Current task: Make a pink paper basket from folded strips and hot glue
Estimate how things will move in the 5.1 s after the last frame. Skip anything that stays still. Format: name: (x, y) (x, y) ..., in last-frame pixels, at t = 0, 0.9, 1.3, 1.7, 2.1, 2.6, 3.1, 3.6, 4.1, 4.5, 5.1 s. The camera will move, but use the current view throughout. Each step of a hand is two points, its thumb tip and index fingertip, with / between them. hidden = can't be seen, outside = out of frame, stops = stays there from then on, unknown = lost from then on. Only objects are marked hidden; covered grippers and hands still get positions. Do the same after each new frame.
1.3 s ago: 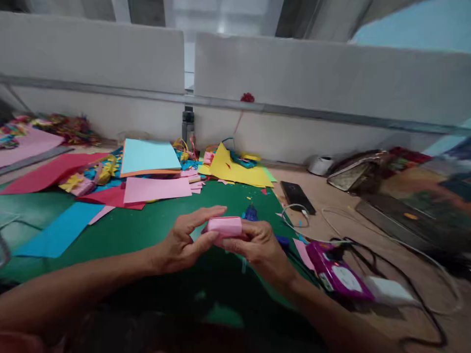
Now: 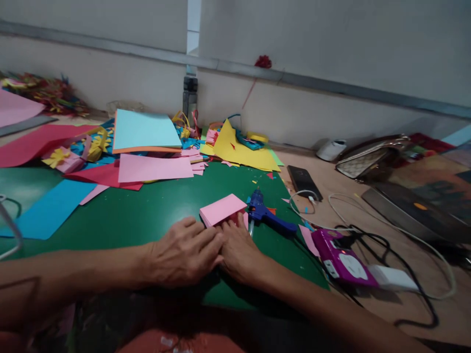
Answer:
folded pink paper basket body: (223, 210) (223, 224) (220, 232) (223, 219) (218, 223) (221, 220) (213, 225) (212, 221) (210, 221) (208, 220) (208, 217)
left hand: (221, 251)/(221, 237) (217, 229)/(216, 224) (211, 212)/(211, 216) (209, 218)/(211, 212) (210, 222)/(212, 216) (206, 241)/(218, 219) (189, 216)/(201, 212) (200, 219)/(212, 207) (200, 239)/(201, 225) (191, 233)/(196, 226) (191, 235)/(193, 224)
right hand: (208, 248)/(205, 224) (237, 218)/(232, 209) (237, 222)/(231, 226) (214, 249)/(208, 233) (222, 240)/(208, 235) (209, 238)/(205, 229) (227, 234)/(218, 234) (228, 227)/(220, 225) (230, 227)/(224, 230) (230, 228)/(218, 225) (227, 228)/(220, 231)

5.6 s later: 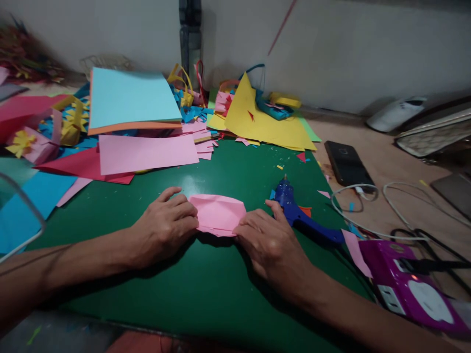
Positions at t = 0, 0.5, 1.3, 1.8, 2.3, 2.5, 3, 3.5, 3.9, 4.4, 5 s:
left hand: (198, 222)/(196, 229) (202, 216)/(191, 225) (199, 213)/(189, 223) (197, 213)/(189, 224) (199, 213)/(188, 224) (197, 213)/(188, 223) (197, 213)/(188, 223) (197, 212)/(187, 221) (216, 264)/(214, 235) (232, 318)/(224, 232) (231, 293)/(225, 229)
right hand: (243, 229)/(236, 239) (234, 221)/(237, 223) (232, 217)/(239, 222) (246, 220)/(244, 226) (247, 217)/(241, 225) (240, 227)/(241, 227) (242, 218)/(239, 224) (240, 216)/(238, 224) (242, 215)/(238, 224) (241, 213)/(237, 223) (254, 213)/(248, 220)

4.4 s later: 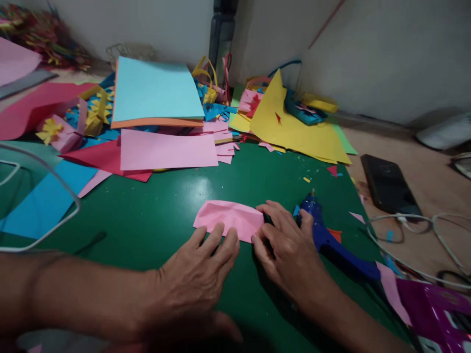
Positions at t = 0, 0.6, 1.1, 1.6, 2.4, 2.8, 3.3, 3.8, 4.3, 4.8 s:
folded pink paper basket body: (228, 220) (231, 220) (242, 228) stops
left hand: (243, 345)/(239, 246) (243, 316)/(240, 242) (234, 235)/(229, 237) (237, 233)/(225, 233) (236, 231)/(221, 237) (234, 232)/(222, 239) (234, 231)/(223, 241) (232, 231)/(223, 241) (232, 228)/(224, 236) (231, 229)/(231, 228)
right hand: (261, 229)/(254, 238) (276, 232)/(268, 238) (274, 230)/(264, 239) (264, 236)/(254, 241) (265, 237)/(254, 241) (267, 238)/(258, 243) (266, 246)/(259, 245) (258, 244)/(257, 244) (250, 245)/(256, 241) (263, 238)/(256, 243)

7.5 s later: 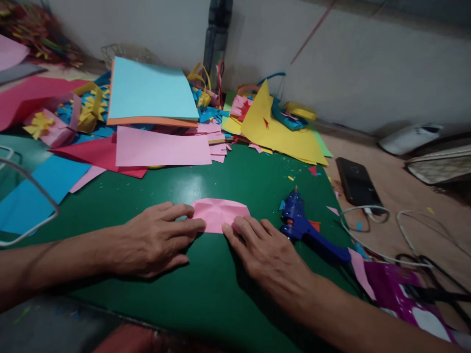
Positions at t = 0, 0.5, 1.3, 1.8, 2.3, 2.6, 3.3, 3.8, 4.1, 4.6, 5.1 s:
folded pink paper basket body: (218, 216) (219, 216) (217, 217) (219, 217) (220, 214) (218, 214) (221, 221) (218, 215) (232, 198) (260, 153) (255, 159)
left hand: (188, 253)/(192, 243) (220, 282)/(213, 229) (215, 278)/(208, 235) (217, 281)/(206, 228) (209, 279)/(197, 233) (201, 273)/(192, 238) (196, 244)/(191, 233) (205, 228)/(207, 222) (220, 224)/(217, 223) (187, 172)/(190, 173) (173, 161)/(176, 165)
right hand: (246, 243)/(227, 228) (247, 238)/(233, 230) (246, 236)/(231, 224) (256, 240)/(244, 237) (223, 249)/(218, 243) (245, 252)/(237, 247) (274, 227)/(259, 221) (238, 230)/(231, 228) (244, 221)/(240, 225) (235, 167)/(232, 165) (215, 164)/(213, 160)

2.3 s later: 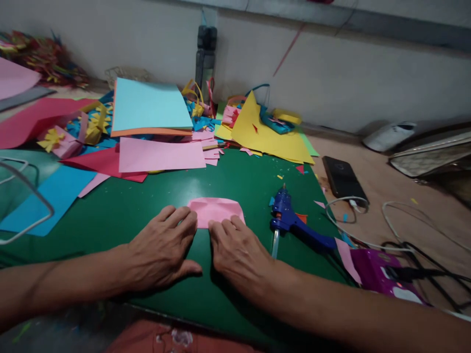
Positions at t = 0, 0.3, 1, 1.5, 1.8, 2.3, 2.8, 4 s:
folded pink paper basket body: (215, 212) (214, 212) (214, 216) (213, 213) (225, 196) (249, 155) (244, 160) (244, 160)
rectangular pink paper sheet: (162, 155) (162, 155) (162, 155) (162, 155) (162, 155) (165, 154) (167, 153) (234, 216)
blue hot glue gun: (291, 220) (291, 220) (291, 220) (291, 220) (291, 220) (291, 220) (291, 220) (307, 186)
left hand: (205, 269)/(194, 229) (198, 264)/(189, 234) (192, 236)/(188, 227) (201, 223)/(203, 218) (213, 217)/(211, 218) (183, 175)/(186, 176) (170, 166)/(174, 169) (228, 230)/(225, 236)
right hand: (218, 242)/(214, 238) (239, 244)/(231, 241) (261, 218)/(249, 214) (231, 225)/(225, 223) (235, 214)/(233, 220) (226, 168)/(224, 166) (208, 166)/(207, 163) (301, 204)/(305, 194)

